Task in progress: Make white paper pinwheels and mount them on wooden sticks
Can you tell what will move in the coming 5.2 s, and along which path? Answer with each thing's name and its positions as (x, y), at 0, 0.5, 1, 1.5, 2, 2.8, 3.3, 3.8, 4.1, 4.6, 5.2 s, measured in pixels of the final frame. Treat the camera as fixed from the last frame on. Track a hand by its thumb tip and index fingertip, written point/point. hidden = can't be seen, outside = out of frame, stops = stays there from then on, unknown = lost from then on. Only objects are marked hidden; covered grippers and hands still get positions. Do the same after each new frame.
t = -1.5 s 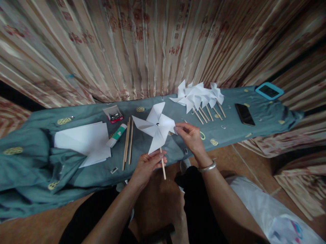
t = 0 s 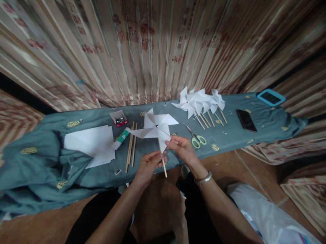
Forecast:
white paper pinwheel on a wooden stick: (157, 127) (146, 119) (154, 113) (187, 92) (185, 100) (184, 104) stops
green and white glue stick: (121, 139) (121, 139) (121, 139) (121, 139) (121, 139) (121, 139) (121, 139) (121, 139) (119, 144) (124, 137) (126, 134)
left hand: (167, 154)/(166, 153) (161, 143)/(160, 142) (168, 138)/(166, 136) (168, 142)/(165, 138) (169, 145)/(167, 139) (171, 145)/(168, 141) (163, 152)/(162, 147) (140, 155)/(142, 155) (118, 154)/(118, 145) (122, 148)/(125, 138) (111, 156)/(107, 141)
right hand: (164, 143)/(165, 143) (165, 153)/(165, 156) (166, 153)/(167, 155) (189, 125)/(189, 131) (195, 127)/(195, 128) (195, 126)/(198, 128) (190, 130)/(189, 129) (164, 150)/(163, 153) (162, 148)/(162, 150) stops

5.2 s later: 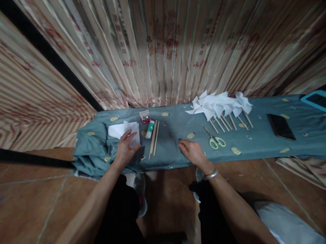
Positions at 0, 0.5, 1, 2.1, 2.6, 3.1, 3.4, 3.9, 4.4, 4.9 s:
square sheet of white paper: (125, 131) (125, 135) (126, 134) (182, 137) (190, 139) (187, 136) (185, 136) (182, 134) stops
left hand: (138, 144)/(136, 133) (133, 144)/(128, 131) (134, 143)/(136, 142) (192, 152)/(193, 151) (190, 155)/(193, 149) (183, 150)/(185, 149) (179, 149)/(182, 139) (178, 148)/(182, 142) (180, 153)/(184, 143) (180, 153)/(184, 143)
right hand: (180, 145)/(179, 146) (179, 144)/(178, 146) (179, 145)/(178, 146) (207, 143)/(202, 135) (199, 152)/(194, 152) (197, 140)/(194, 138) (191, 134)/(188, 133) (189, 132)/(186, 132) (186, 131)/(184, 130) (186, 131)/(183, 130)

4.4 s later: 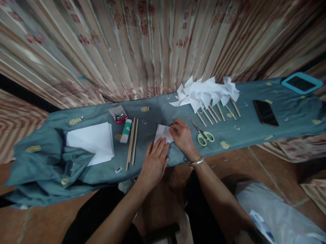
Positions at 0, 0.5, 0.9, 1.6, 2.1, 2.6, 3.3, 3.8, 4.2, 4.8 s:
left hand: (165, 157)/(169, 144) (165, 157)/(168, 144) (166, 158)/(168, 145) (166, 159)/(167, 144) (168, 161)/(168, 145) (169, 162)/(167, 146) (168, 162)/(167, 146) (168, 162)/(167, 146) (165, 166)/(165, 149) (154, 175)/(156, 160)
right hand: (171, 129)/(168, 128) (170, 128)/(168, 128) (170, 128)/(168, 128) (171, 128)/(168, 128) (170, 128)/(168, 129) (170, 128)/(168, 128) (167, 139)/(171, 125) (174, 135)/(180, 124) (182, 130)/(188, 120) (186, 130)/(187, 122)

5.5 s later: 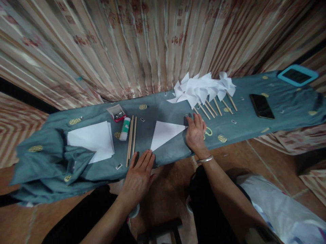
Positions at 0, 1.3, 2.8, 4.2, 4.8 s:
square sheet of white paper: (165, 133) (163, 133) (169, 140) (166, 136) (164, 133)
left hand: (154, 170)/(155, 156) (149, 143)/(143, 131) (155, 149)/(161, 145) (154, 145)/(154, 145) (171, 158)/(170, 142)
right hand: (190, 127)/(187, 117) (179, 129)/(176, 127) (182, 149)/(177, 147) (181, 136)/(179, 135) (177, 130)/(175, 127)

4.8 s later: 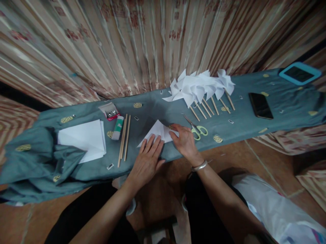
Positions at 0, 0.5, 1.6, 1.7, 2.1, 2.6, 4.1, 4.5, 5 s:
square sheet of white paper: (158, 133) (158, 133) (158, 133) (158, 133) (157, 133) (159, 136) (159, 143) (163, 144) (158, 128)
left hand: (164, 159)/(164, 142) (165, 159)/(163, 142) (165, 160)/(163, 142) (164, 160)/(163, 142) (164, 160)/(162, 142) (150, 167)/(149, 149) (144, 148)/(140, 134) (154, 147)/(153, 146) (148, 136)/(146, 137)
right hand: (171, 130)/(170, 127) (171, 131)/(170, 128) (170, 132)/(171, 127) (167, 133)/(170, 126) (164, 138)/(168, 126) (181, 136)/(183, 125) (177, 137)/(177, 137) (181, 136)/(180, 135) (195, 132)/(197, 128)

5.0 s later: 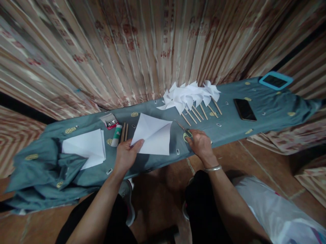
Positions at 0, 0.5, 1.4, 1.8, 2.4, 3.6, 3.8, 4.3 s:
square sheet of white paper: (152, 134) (136, 126) (136, 127) (138, 127) (139, 128) (143, 130) (143, 130) (145, 131)
scissors with light green handles: (186, 133) (175, 139) (164, 155) stops
left hand: (144, 141)/(142, 143) (127, 133)/(125, 133) (126, 134)/(126, 135) (128, 135)/(128, 137) (128, 135)/(128, 137) (132, 137)/(132, 137) (132, 138)/(132, 137) (135, 139)/(135, 139)
right hand: (187, 136)/(189, 132) (175, 143)/(173, 138) (161, 165)/(156, 157) stops

